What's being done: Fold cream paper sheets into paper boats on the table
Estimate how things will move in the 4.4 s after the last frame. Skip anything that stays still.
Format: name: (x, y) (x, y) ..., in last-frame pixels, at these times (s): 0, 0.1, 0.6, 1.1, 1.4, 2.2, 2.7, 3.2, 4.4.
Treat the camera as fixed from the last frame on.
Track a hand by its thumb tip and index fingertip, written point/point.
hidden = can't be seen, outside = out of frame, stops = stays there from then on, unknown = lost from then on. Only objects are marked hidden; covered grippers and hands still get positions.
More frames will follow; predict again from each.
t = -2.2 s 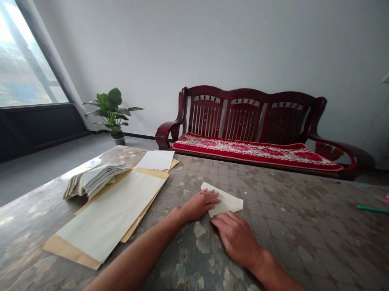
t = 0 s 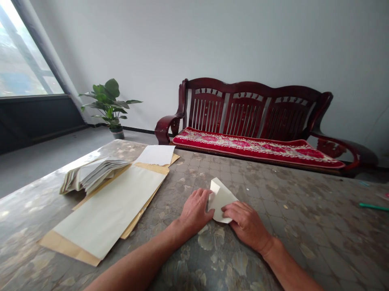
left hand: (210, 210)/(212, 195) (207, 207)/(212, 197) (207, 209)/(216, 205) (213, 206)/(210, 212) (213, 204)/(210, 210) (212, 204)/(210, 208) (214, 206)/(211, 208) (216, 213)/(215, 214) (216, 215)/(218, 214)
right hand: (229, 215)/(224, 220) (226, 215)/(225, 218) (227, 211)/(229, 215) (231, 208)/(234, 216) (233, 206)/(234, 212) (233, 207)/(234, 210) (234, 206)/(235, 207) (235, 205)/(237, 204) (233, 216)/(228, 209)

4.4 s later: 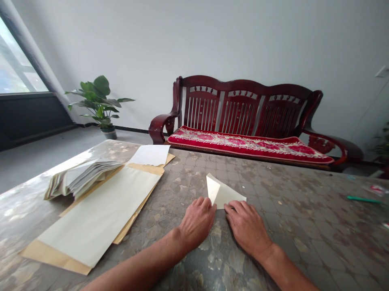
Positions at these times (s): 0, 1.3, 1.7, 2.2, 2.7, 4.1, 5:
folded cream paper sheet: (222, 193) (215, 189) stops
left hand: (212, 214)/(214, 212) (203, 200)/(210, 193) (209, 200)/(206, 206) (211, 200)/(202, 206) (210, 198)/(203, 205) (207, 193)/(205, 193) (208, 190)/(210, 191)
right hand: (229, 214)/(224, 207) (229, 207)/(217, 202) (224, 208)/(218, 200) (224, 205)/(221, 206) stops

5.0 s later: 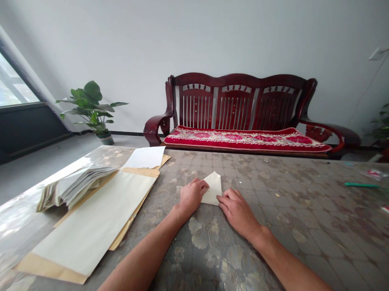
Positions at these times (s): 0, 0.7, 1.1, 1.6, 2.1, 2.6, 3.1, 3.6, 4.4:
left hand: (205, 189)/(207, 189) (205, 187)/(207, 189) (205, 188)/(207, 188) (206, 187)/(206, 188) (205, 185)/(205, 188) (205, 185)/(205, 187) (204, 185)/(204, 187) (200, 194)/(203, 193) (204, 202)/(206, 195)
right hand: (220, 203)/(216, 202) (220, 200)/(220, 204) (222, 199)/(223, 205) (222, 200)/(220, 199) (219, 204)/(212, 201) (223, 206)/(213, 202) (224, 206)/(213, 203) (222, 207)/(213, 204) (219, 205)/(215, 197)

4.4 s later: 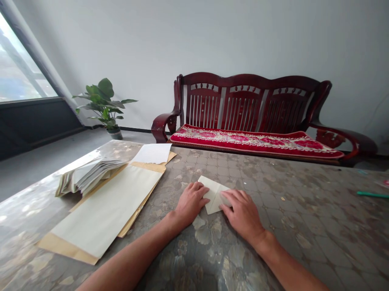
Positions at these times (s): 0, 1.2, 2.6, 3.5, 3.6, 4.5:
left hand: (208, 200)/(210, 193) (205, 204)/(212, 190) (210, 207)/(213, 199) (213, 208)/(214, 209) (214, 210)/(214, 209) (204, 201)/(209, 189)
right hand: (223, 204)/(220, 196) (223, 212)/(221, 216) (231, 203)/(232, 206) (235, 200)/(235, 204) (236, 200)/(235, 204) (227, 207)/(226, 207)

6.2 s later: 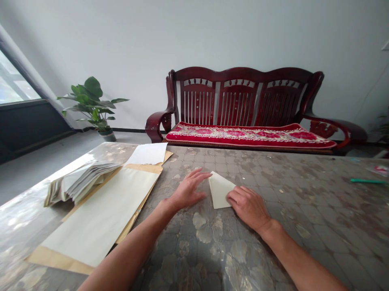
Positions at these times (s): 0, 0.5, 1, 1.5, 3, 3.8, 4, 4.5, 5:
folded cream paper sheet: (221, 191) (219, 194) (217, 194) (219, 197) (217, 197) stops
left hand: (206, 193)/(211, 176) (212, 210)/(213, 212) (220, 222)/(226, 212) (222, 222)/(226, 212) unknown
right hand: (230, 197)/(231, 201) (235, 197)/(224, 197) (238, 201)/(225, 202) (245, 207)/(233, 204) (234, 206)/(235, 210) (234, 209)/(225, 202) stops

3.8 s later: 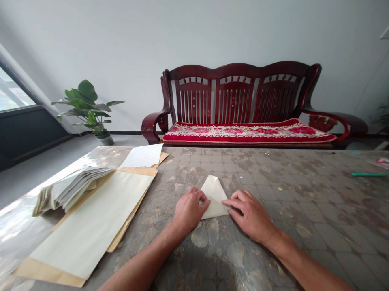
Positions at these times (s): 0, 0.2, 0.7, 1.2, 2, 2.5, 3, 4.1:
left hand: (206, 201)/(205, 206) (206, 203)/(204, 206) (205, 200)/(203, 204) (204, 200)/(203, 204) (207, 200)/(213, 199) (207, 200)/(213, 198) (216, 204)/(213, 201) (213, 200)/(212, 198)
right hand: (231, 209)/(221, 203) (231, 209)/(221, 203) (231, 209)/(220, 203) (231, 209)/(220, 203) (230, 214)/(221, 202) (229, 210)/(222, 203) (229, 209)/(222, 202) (224, 220)/(218, 209)

